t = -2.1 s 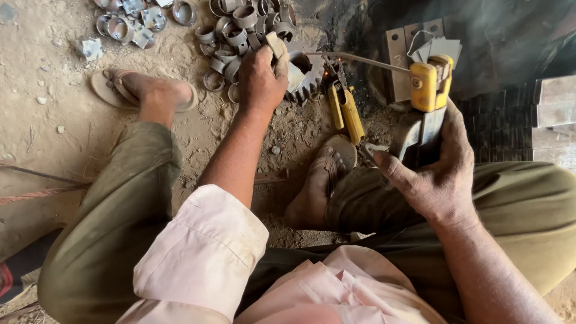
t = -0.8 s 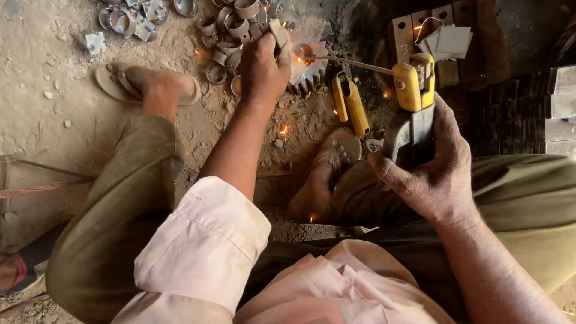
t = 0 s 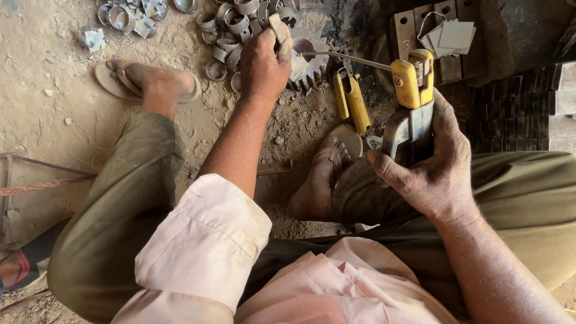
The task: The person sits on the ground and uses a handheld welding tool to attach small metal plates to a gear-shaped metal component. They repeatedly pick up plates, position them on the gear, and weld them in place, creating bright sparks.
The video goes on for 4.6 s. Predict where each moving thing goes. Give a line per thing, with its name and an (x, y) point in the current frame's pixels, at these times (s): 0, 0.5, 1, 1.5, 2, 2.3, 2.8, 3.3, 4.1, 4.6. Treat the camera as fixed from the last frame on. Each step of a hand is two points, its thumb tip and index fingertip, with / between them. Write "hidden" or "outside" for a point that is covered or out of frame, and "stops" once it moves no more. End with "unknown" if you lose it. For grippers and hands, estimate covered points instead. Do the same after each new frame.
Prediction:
yellow welding electrode holder with rod: (414, 106) (414, 107) (425, 105) (440, 110) (371, 183) (351, 185) (347, 184) (351, 183) (355, 177) (420, 169)
left hand: (287, 40)/(281, 38) (288, 42)/(281, 37) (289, 39)/(283, 31) (287, 39)/(281, 34) (287, 39)/(280, 36) (288, 40)/(282, 33) (286, 40)/(279, 33) (286, 41)/(278, 34) (289, 37)/(278, 24) (287, 36)/(273, 24)
right hand: (376, 157)/(417, 89) (375, 154)/(417, 87) (382, 154)/(416, 94) (391, 160)/(440, 94) (360, 205)/(375, 151) (352, 210)/(349, 155) (350, 208)/(345, 154) (352, 210)/(348, 152) (353, 205)/(353, 149) (385, 200)/(419, 135)

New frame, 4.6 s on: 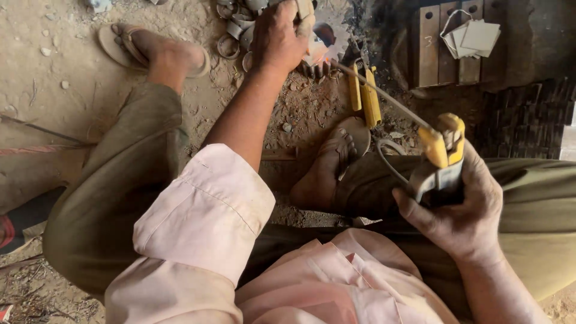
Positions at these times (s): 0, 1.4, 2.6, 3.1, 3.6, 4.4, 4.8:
yellow welding electrode holder with rod: (443, 164) (422, 149) (399, 114) (399, 114) (400, 112) (458, 105) (465, 102)
flat metal strip: (305, 9) (306, 11) hidden (284, 71) (275, 68) (263, 64) (292, 131)
left hand: (309, 18)/(297, 2) (309, 17)/(298, 6) (297, 71)/(295, 65) (297, 65)/(295, 61) (297, 65)/(291, 54) (266, 58)/(266, 58) (270, 137)/(256, 109)
right hand: (402, 193)/(445, 129) (386, 181)/(432, 120) (366, 156)/(403, 86) (366, 153)/(404, 88) (371, 160)/(405, 93) (397, 152)/(451, 93) (403, 149)/(453, 92)

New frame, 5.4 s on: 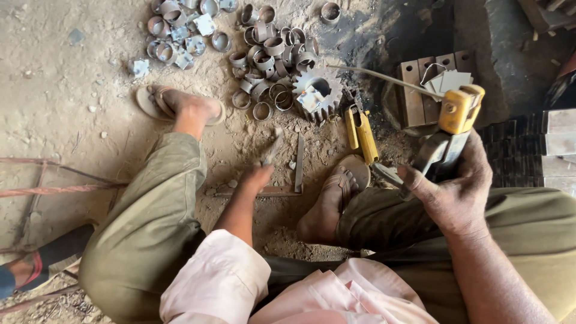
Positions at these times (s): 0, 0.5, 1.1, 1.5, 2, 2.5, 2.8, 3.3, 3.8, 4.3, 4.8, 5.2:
yellow welding electrode holder with rod: (453, 132) (453, 132) (463, 130) (451, 128) (457, 128) (460, 129) (453, 127) (478, 122) (536, 126) outside outside outside
metal ring with square plate on top: (310, 98) (310, 98) (282, 72) (199, 4) (201, 16) stops
dark-handled pliers: (271, 151) (285, 127) (267, 111) (196, 44) (250, 121) (271, 159) stops
short steel ring: (239, 60) (239, 60) (239, 60) (239, 60) (239, 60) (239, 60) (235, 52) (265, 72) (317, 101) stops
left hand: (270, 165)/(259, 165) (288, 137)/(284, 141) (275, 123)/(274, 125) (207, 58)/(204, 62) (258, 128)/(260, 127) (239, 87)/(241, 84) (238, 69)/(237, 55) (256, 80)/(266, 82) (324, 116)/(316, 107) (416, 108)/(412, 86) (451, 81)/(460, 72) (451, 85)/(462, 67)
right hand: (404, 172)/(441, 127) (404, 170)/(440, 126) (411, 165)/(443, 140) (404, 163)/(435, 133) (406, 163)/(434, 141) (408, 165)/(438, 143) (407, 165)/(437, 133) (423, 157)/(453, 134) (465, 160)/(509, 121) (525, 146)/outside (524, 143)/(572, 114) (518, 142)/(574, 117)

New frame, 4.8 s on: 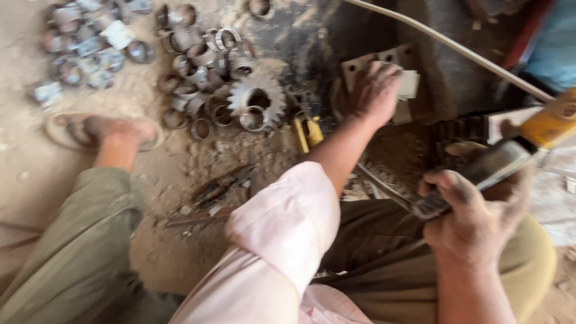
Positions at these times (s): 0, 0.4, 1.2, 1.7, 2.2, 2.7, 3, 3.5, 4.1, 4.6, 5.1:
yellow welding electrode holder with rod: (529, 144) (514, 149) (516, 154) (490, 170) (457, 176) (446, 175) (446, 175) (443, 174) (453, 174) (464, 154) (435, 154)
flat metal strip: (244, 192) (244, 192) (244, 192) (244, 192) (244, 192) (244, 192) (244, 192) (244, 192) (244, 192) (242, 186) (167, 159)
square metal plate: (406, 84) (406, 84) (401, 90) (326, 117) (246, 124) (249, 124) (251, 122) (253, 121) (257, 118) stops
left hand: (392, 86)/(399, 75) (393, 90)/(401, 69) (388, 106)/(400, 78) (332, 132)/(323, 110) (257, 135)/(228, 111) (259, 140)/(226, 109) (257, 138)/(225, 109) (259, 139)/(225, 108) (224, 166)/(212, 147) (241, 189)/(240, 185) (175, 141)/(181, 140)
right hand: (447, 175)/(496, 135) (442, 175)/(497, 138) (443, 181)/(495, 141) (438, 188)/(474, 155) (420, 186)/(439, 170) (411, 183)/(426, 173) (413, 184)/(442, 154) (406, 180)/(434, 158) (416, 180)/(428, 171) (405, 181)/(447, 146) (381, 190)/(418, 174)

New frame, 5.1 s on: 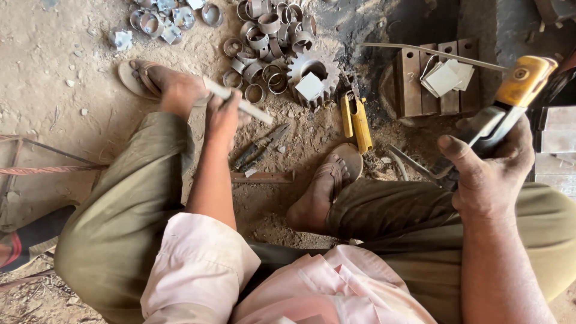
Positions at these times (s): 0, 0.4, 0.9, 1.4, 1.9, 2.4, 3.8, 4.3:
yellow welding electrode holder with rod: (507, 108) (510, 106) (510, 103) (509, 103) (511, 103) (459, 115) (422, 129) (422, 127)
flat metal strip: (238, 101) (296, 117) (300, 113) (301, 113) (290, 96) (303, 61) hidden hidden
left hand: (238, 92)/(241, 93) (295, 108)/(301, 104) (297, 104)/(298, 96) (299, 106)/(298, 96) (277, 84)/(287, 84) (297, 64)/(295, 57) (300, 62)/(290, 48) (300, 61)/(292, 52)
right hand: (446, 140)/(483, 130) (446, 136)/(486, 116) (445, 135)/(486, 113) (444, 135)/(485, 112) (446, 138)/(486, 116) (413, 156)/(453, 109) (384, 167)/(411, 114) (387, 165)/(417, 119)

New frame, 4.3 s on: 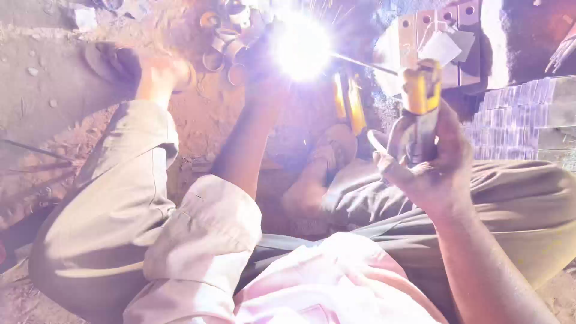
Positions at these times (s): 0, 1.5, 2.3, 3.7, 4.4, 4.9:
yellow welding electrode holder with rod: (420, 112) (354, 177) (354, 178) (421, 132) (430, 129) (407, 121)
flat metal strip: hidden (276, 25) (281, 32) (276, 23) (284, 34) (277, 69)
left hand: (286, 42)/(277, 31) (286, 31)/(284, 21) (284, 36)/(270, 23) (287, 30)/(276, 30) (286, 31)/(280, 25) (277, 75)/(276, 63)
right hand: (383, 155)/(415, 102) (360, 197)/(353, 146) (357, 204)/(353, 147) (387, 174)/(411, 115) (391, 169)/(426, 108) (369, 161)/(404, 98)

